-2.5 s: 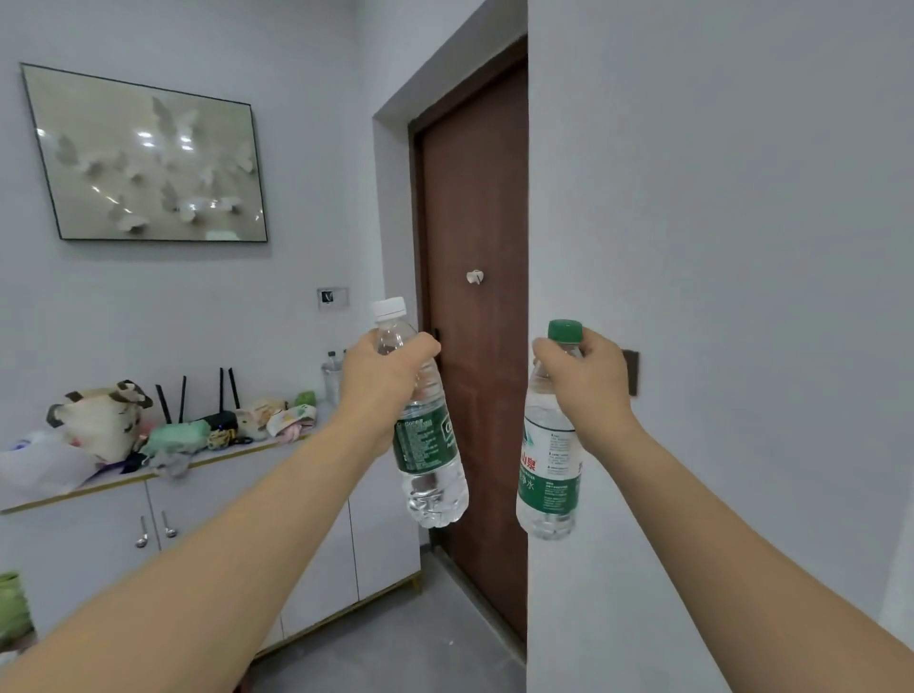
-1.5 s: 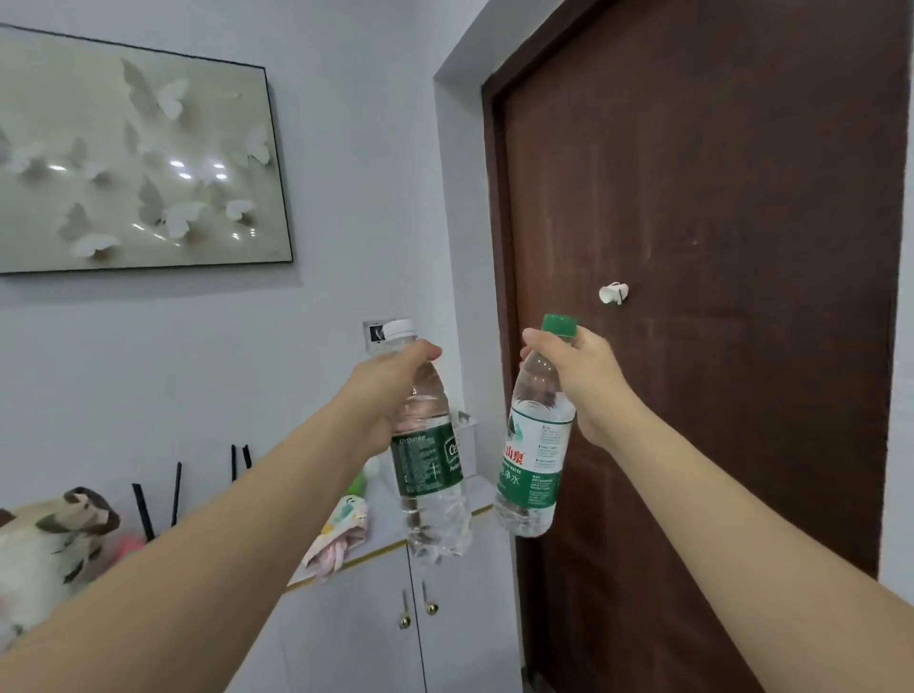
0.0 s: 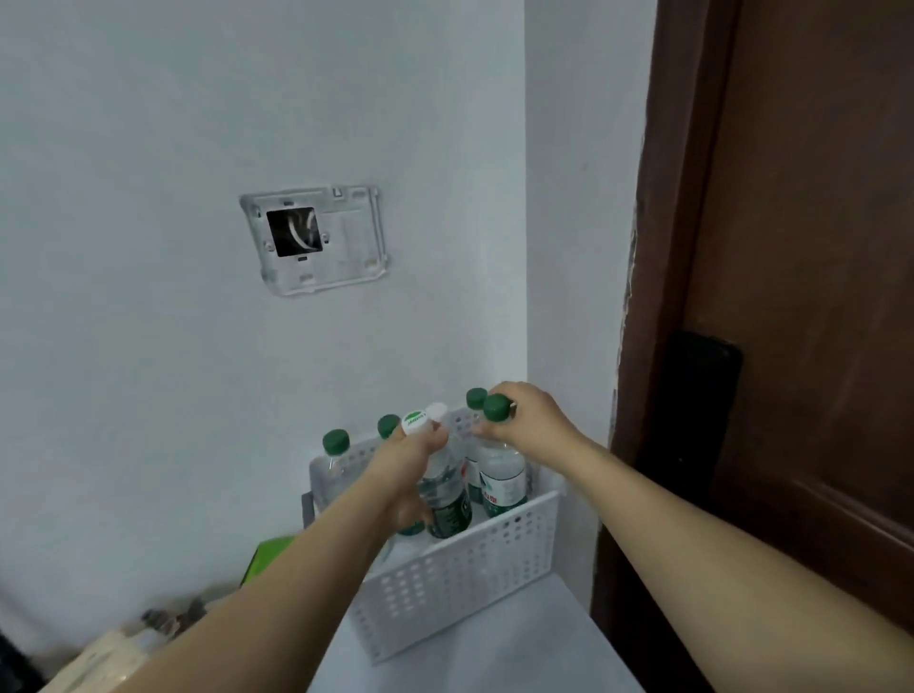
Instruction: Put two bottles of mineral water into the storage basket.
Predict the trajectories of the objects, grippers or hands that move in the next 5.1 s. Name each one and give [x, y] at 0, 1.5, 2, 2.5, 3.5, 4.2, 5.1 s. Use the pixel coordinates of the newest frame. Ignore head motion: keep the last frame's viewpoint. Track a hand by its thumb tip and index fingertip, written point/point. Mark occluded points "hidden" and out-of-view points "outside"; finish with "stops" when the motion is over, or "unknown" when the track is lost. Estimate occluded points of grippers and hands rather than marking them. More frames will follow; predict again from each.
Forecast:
white-capped water bottle with green label: [441, 483] [461, 478] [438, 512] [438, 512] hidden hidden hidden
left hand: [445, 434]/[447, 431] [483, 498]/[445, 461] [477, 416]/[443, 376] [814, 484]/[797, 363] unknown
right hand: [469, 431]/[485, 416] [484, 444]/[487, 410] [563, 427]/[594, 352] outside unknown

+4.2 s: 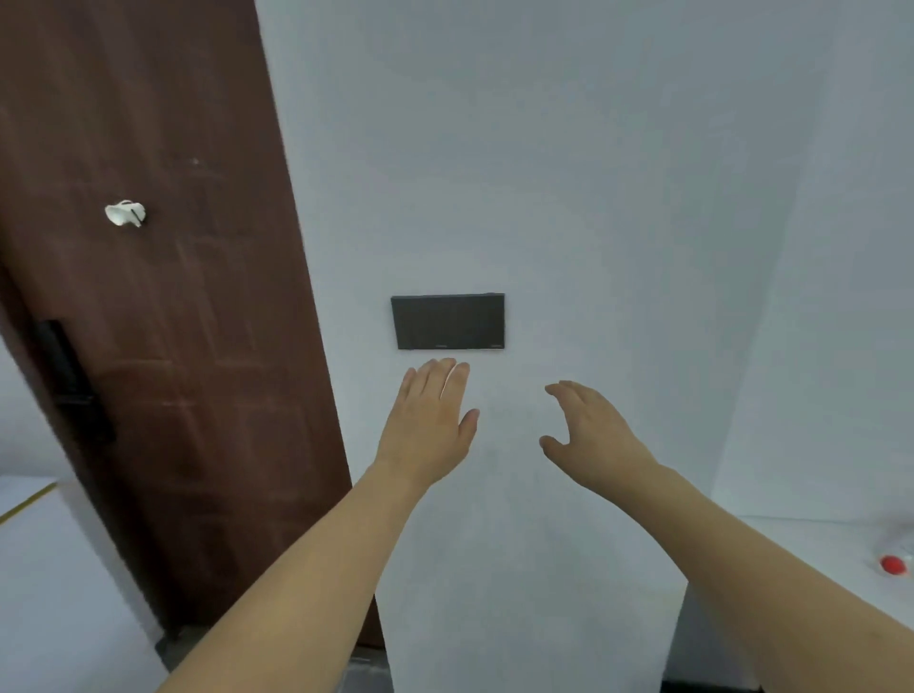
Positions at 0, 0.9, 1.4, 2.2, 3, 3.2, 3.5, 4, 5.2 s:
left hand: [474, 407]/[462, 363] [856, 462]/[815, 408] outside outside outside outside outside outside unknown
right hand: [543, 432]/[550, 382] outside outside outside outside outside outside outside outside

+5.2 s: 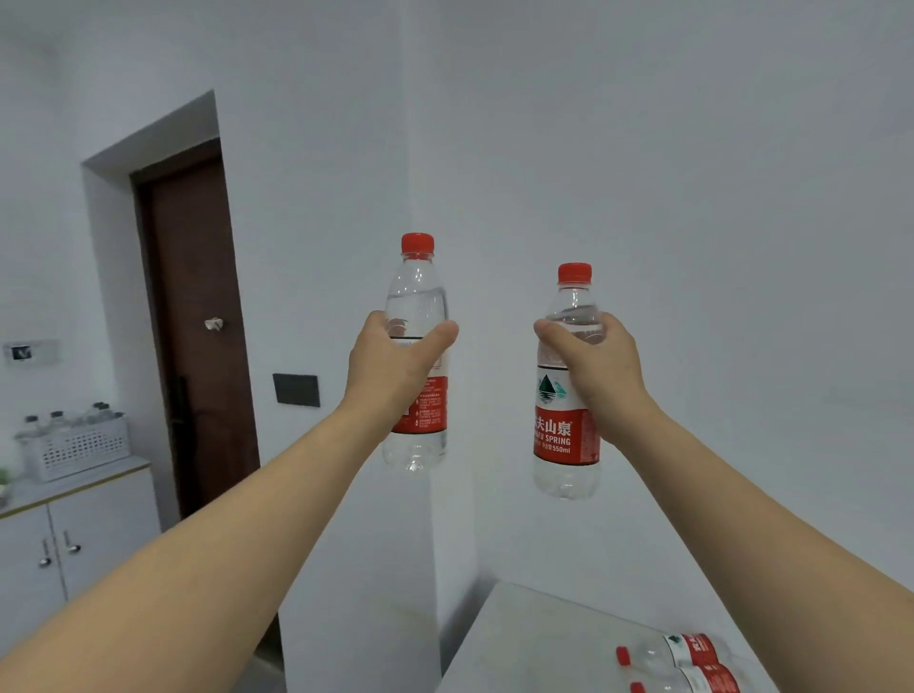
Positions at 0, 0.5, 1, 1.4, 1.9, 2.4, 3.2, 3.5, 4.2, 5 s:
red-capped water bottle: [416, 357] [275, 369] [206, 349] [124, 348] [60, 352] [61, 347] [30, 360] [18, 376] [31, 421] [44, 444]
red-capped water bottle: [568, 383] [402, 380] [306, 365] [217, 362] [141, 361] [129, 352] [92, 361] [72, 378] [64, 418] [58, 428]
left hand: [451, 320]/[415, 321] [295, 341]/[273, 340] [225, 326]/[206, 325] [138, 328]/[125, 327] [71, 334]/[63, 334] [73, 332]/[61, 334] [41, 346]/[32, 347] [27, 362]/[18, 365] [38, 411]/[27, 408] [48, 439]/[39, 430]
right hand: [540, 322]/[560, 315] [364, 337]/[387, 330] [273, 331]/[296, 325] [187, 331]/[207, 327] [115, 334]/[133, 332] [114, 326]/[127, 328] [84, 340]/[93, 342] [67, 357]/[79, 357] [55, 404]/[60, 405] [55, 424]/[62, 419]

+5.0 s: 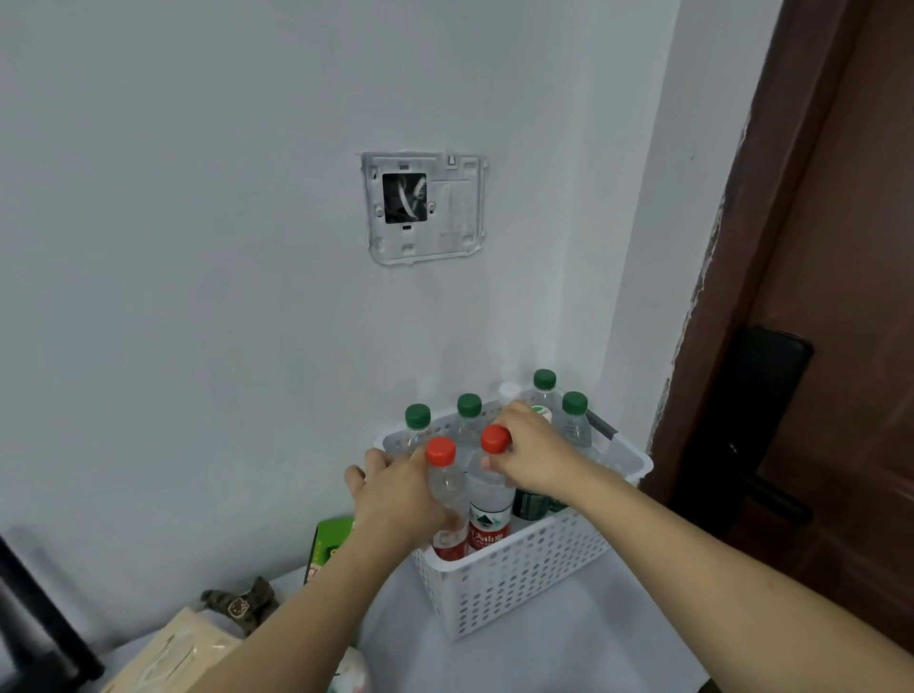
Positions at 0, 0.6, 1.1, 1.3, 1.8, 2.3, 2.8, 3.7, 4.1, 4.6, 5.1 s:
red-capped water bottle: [447, 507] [448, 507] [443, 480] [441, 469] [441, 469] [441, 469] hidden hidden hidden hidden hidden
red-capped water bottle: [491, 493] [501, 475] [501, 475] [501, 475] [501, 475] [501, 475] hidden hidden hidden hidden hidden
left hand: [463, 514]/[435, 456] [464, 462]/[443, 446] [682, 349]/[668, 297] [820, 351]/[805, 295] outside unknown
right hand: [477, 460]/[492, 446] [529, 448]/[524, 418] [811, 385]/[833, 321] outside outside unknown

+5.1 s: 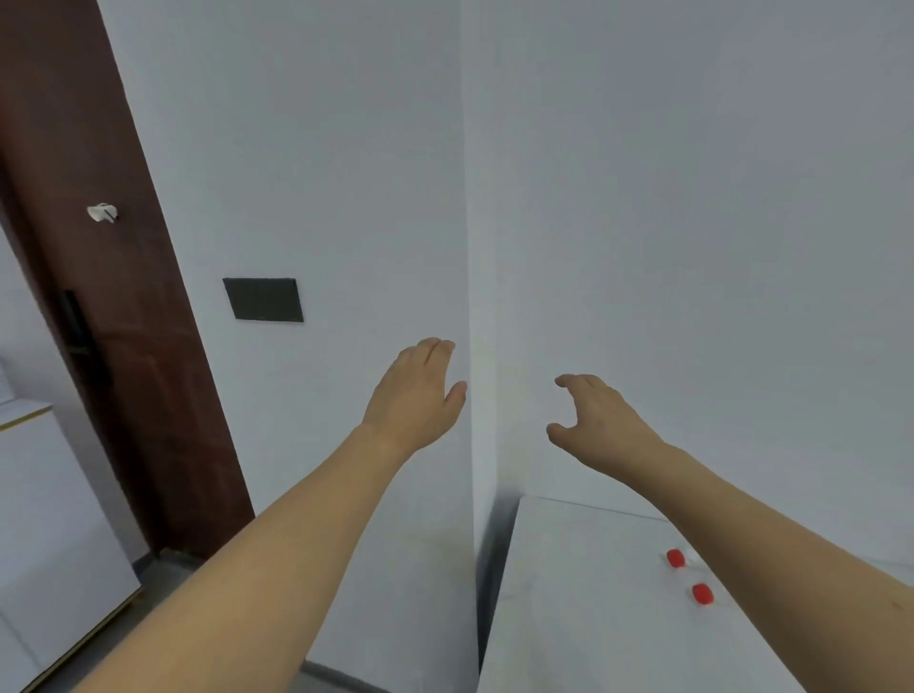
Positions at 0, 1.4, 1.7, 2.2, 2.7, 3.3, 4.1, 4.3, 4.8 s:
red-capped water bottle: hidden [894, 624] [894, 624] [901, 624] [874, 633] [876, 638] outside outside outside
red-capped water bottle: hidden [910, 608] [910, 608] outside outside [911, 641] outside outside outside
left hand: [459, 380]/[445, 340] [862, 478]/[797, 459] outside/[895, 529] [909, 579]/[882, 613] [881, 584]/[857, 628] [893, 592]/[868, 626] outside/[904, 628] outside outside
right hand: [552, 421]/[558, 374] outside outside outside outside outside outside outside outside

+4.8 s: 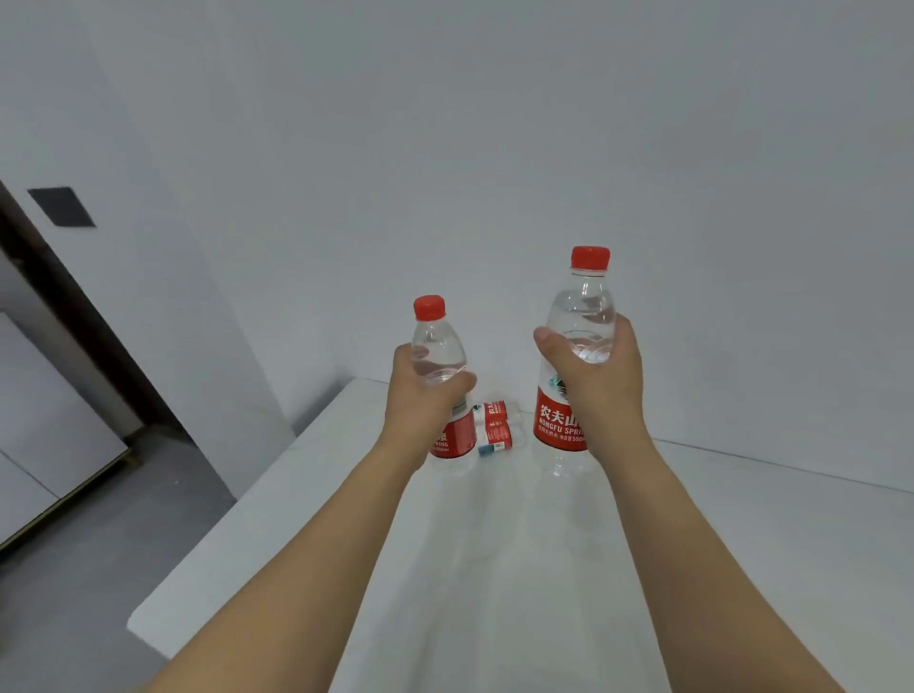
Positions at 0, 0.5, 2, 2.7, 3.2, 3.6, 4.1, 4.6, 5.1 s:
red-capped water bottle: [444, 386] [258, 379] outside outside outside outside outside outside outside
red-capped water bottle: [576, 360] [457, 359] [77, 319] outside outside outside outside outside outside
left hand: [474, 374]/[436, 346] [285, 360]/[235, 333] outside outside outside outside outside outside outside
right hand: [541, 330]/[579, 308] [359, 316]/[407, 302] outside outside outside outside outside outside outside

